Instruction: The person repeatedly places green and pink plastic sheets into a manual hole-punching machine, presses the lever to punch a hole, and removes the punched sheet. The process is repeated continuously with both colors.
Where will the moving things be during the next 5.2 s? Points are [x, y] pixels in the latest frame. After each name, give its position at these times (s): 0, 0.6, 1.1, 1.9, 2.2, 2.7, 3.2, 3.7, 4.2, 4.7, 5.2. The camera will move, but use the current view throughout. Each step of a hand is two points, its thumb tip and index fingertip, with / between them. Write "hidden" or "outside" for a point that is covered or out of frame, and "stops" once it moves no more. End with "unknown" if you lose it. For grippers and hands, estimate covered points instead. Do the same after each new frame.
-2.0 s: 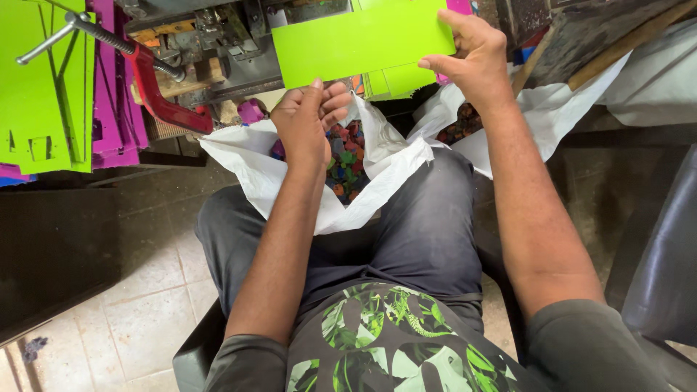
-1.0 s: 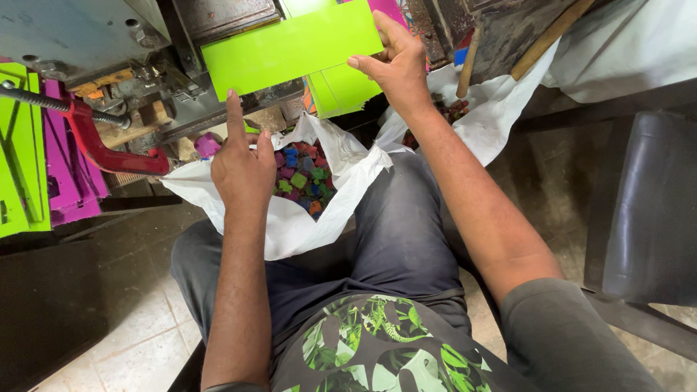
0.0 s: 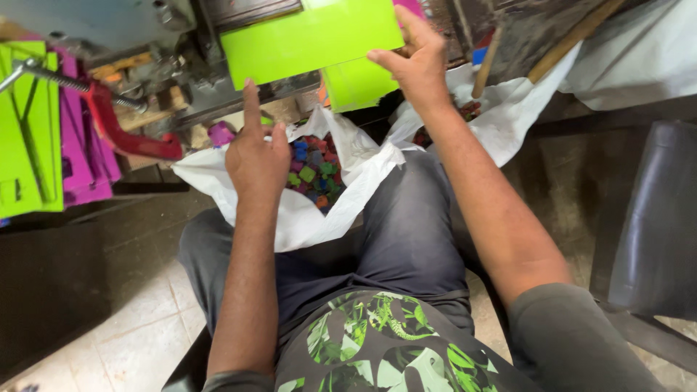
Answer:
lime green plastic sheet: [311, 39] [308, 41] [270, 55] [270, 51] [271, 51] [272, 49] [274, 48] [276, 46] [325, 67] [226, 238] outside
left hand: [282, 127]/[244, 82] [277, 129]/[234, 83] [245, 135]/[192, 95] [244, 137]/[192, 97] [244, 137]/[194, 96] [246, 136]/[192, 95] [246, 135]/[193, 95] [246, 134]/[194, 94] [256, 148]/[223, 124] [225, 297]/[187, 238] outside
right hand: [371, 52]/[387, 3] [359, 48]/[367, 13] [324, 62]/[347, 20] [324, 63]/[351, 21] [324, 61]/[346, 19] [338, 47]/[346, 19] [345, 44]/[351, 18] [347, 42]/[352, 17] [391, 29]/[384, 10] [326, 96]/[336, 71] [343, 87]/[374, 46]

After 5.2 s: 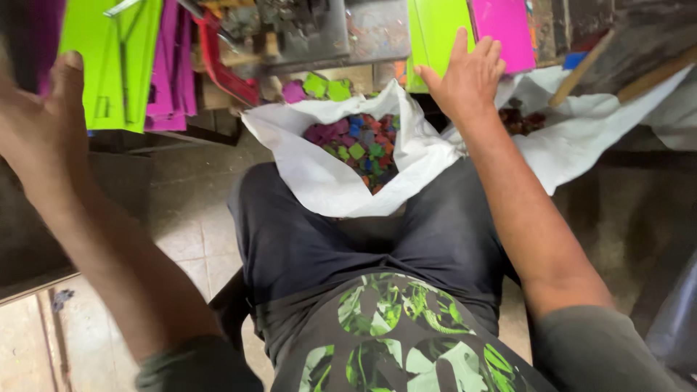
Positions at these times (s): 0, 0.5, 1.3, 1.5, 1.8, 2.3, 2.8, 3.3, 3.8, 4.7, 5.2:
lime green plastic sheet: [444, 33] [499, 23] [413, 18] [417, 21] [405, 21] [361, 22] [363, 19] [362, 18] [364, 14] [367, 13] [413, 60]
left hand: [87, 73]/[17, 36] [371, 108]/[363, 92] [365, 36]/[382, 45] [364, 43]/[380, 53] [360, 80]/[339, 38] [330, 95]/[294, 47] [331, 100]/[291, 47] [332, 102]/[289, 50] [334, 100]/[292, 47] [339, 115]/[301, 64] [360, 129]/[325, 86]
right hand: [420, 70]/[463, 32] [480, 46]/[507, 6] [485, 40]/[491, 13] [481, 39]/[487, 10] [465, 31]/[470, 21] [421, 37]/[436, 6] [418, 41]/[444, 3] [419, 41]/[443, 2] [439, 24]/outside [445, 19]/outside [489, 24]/outside

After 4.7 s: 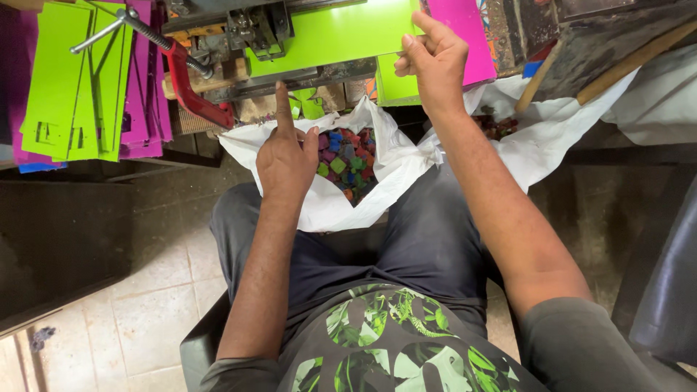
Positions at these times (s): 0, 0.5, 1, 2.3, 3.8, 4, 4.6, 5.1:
lime green plastic sheet: [333, 35] [379, 77] [225, 221] [84, 77] stops
lime green plastic sheet: hidden hidden [402, 38] [431, 34] [383, 38] [380, 34] [374, 33] [374, 34]
left hand: [314, 133]/[273, 86] [332, 145]/[294, 106] [246, 268]/[203, 217] [359, 140]/[351, 126] [321, 88]/[301, 66] [325, 102]/[307, 74] [320, 110]/[298, 63] [323, 113]/[296, 64]
right hand: [408, 37]/[415, 13] [448, 40]/[444, 17] [383, 94]/[388, 76] [435, 71]/[453, 34] [451, 46]/[459, 13] [447, 38]/[455, 10] [439, 44]/[443, 15] [438, 45]/[446, 14]

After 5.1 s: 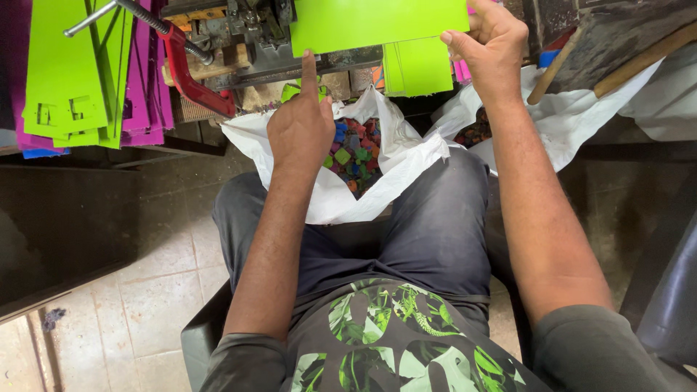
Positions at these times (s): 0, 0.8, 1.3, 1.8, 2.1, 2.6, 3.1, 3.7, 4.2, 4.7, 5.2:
lime green plastic sheet: [380, 20] [381, 21] [340, 29] [343, 24] [345, 25] [340, 27] [339, 27] [338, 27] [339, 26] [387, 62] [313, 144]
left hand: [327, 103]/[300, 51] [329, 104]/[301, 52] [301, 108]/[268, 61] [289, 110]/[258, 63] [289, 110]/[258, 63] [289, 109]/[258, 61] [288, 110]/[257, 61] [287, 107]/[257, 61] [287, 106]/[258, 61] [291, 133]/[273, 107] [309, 213]/[268, 154]
right hand: [447, 33]/outside [446, 33]/[453, 3] [411, 39]/[422, 4] [399, 42]/[414, 5] [400, 41]/[418, 5] [399, 41]/[418, 5] [397, 40]/[408, 10] [408, 30]/[414, 10] [413, 29]/[418, 11] [467, 26]/[466, 8] [384, 85]/[377, 66]

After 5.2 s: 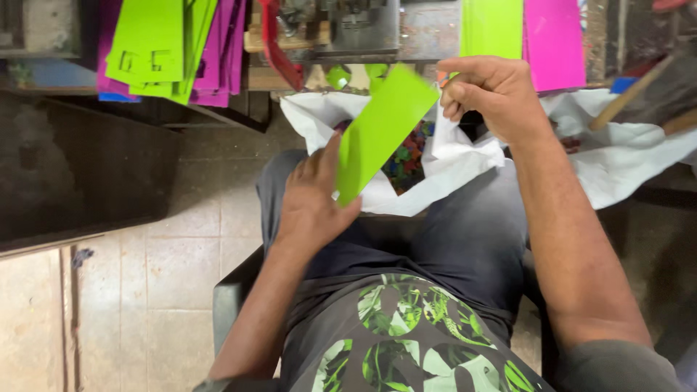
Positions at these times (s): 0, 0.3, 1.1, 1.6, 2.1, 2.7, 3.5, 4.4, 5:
lime green plastic sheet: [379, 131] [247, 172] [120, 27] stops
lime green plastic sheet: [493, 27] [493, 27] [514, 32] [500, 64] [475, 22] [437, 19] [428, 22] stops
left hand: [356, 199]/[330, 134] [245, 226]/[213, 178] [329, 133]/[327, 121] [430, 47]/[436, 48] [391, 59]/[377, 55] [373, 93]/[353, 41] [360, 90]/[337, 43] stops
right hand: [456, 84]/[452, 65] [458, 87]/[505, 40] [495, 81]/[534, 30] [551, 114]/[552, 62] [530, 48]/[545, 16] [484, 44]/[498, 9] [465, 45]/[489, 16] [489, 33]/[501, 5] [491, 33]/[502, 3]

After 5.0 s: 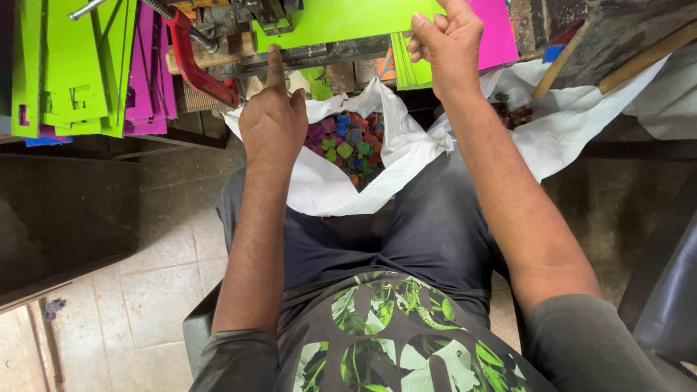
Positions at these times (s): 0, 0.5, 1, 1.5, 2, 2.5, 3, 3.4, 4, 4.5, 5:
lime green plastic sheet: [348, 16] [381, 24] [337, 116] [42, 78] [62, 57] stops
lime green plastic sheet: hidden hidden [420, 13] [420, 13] [462, 13] [418, 42] [390, 16] [355, 15] [345, 17] stops
left hand: [298, 94]/[265, 50] [304, 101]/[287, 73] [322, 194]/[284, 129] [82, 139]/[14, 106] [223, 137]/[230, 132] [344, 40]/[354, 44] [334, 89]/[313, 44] [316, 98]/[286, 45] [303, 99]/[269, 47] stops
right hand: [416, 18]/outside [453, 11]/outside [406, 65]/[396, 36] [408, 67]/[452, 32] [456, 42]/outside [485, 66]/[483, 7] [450, 23]/[460, 22] [416, 29]/[422, 2] [400, 30]/outside [402, 29]/[410, 4] [403, 27]/[411, 14]

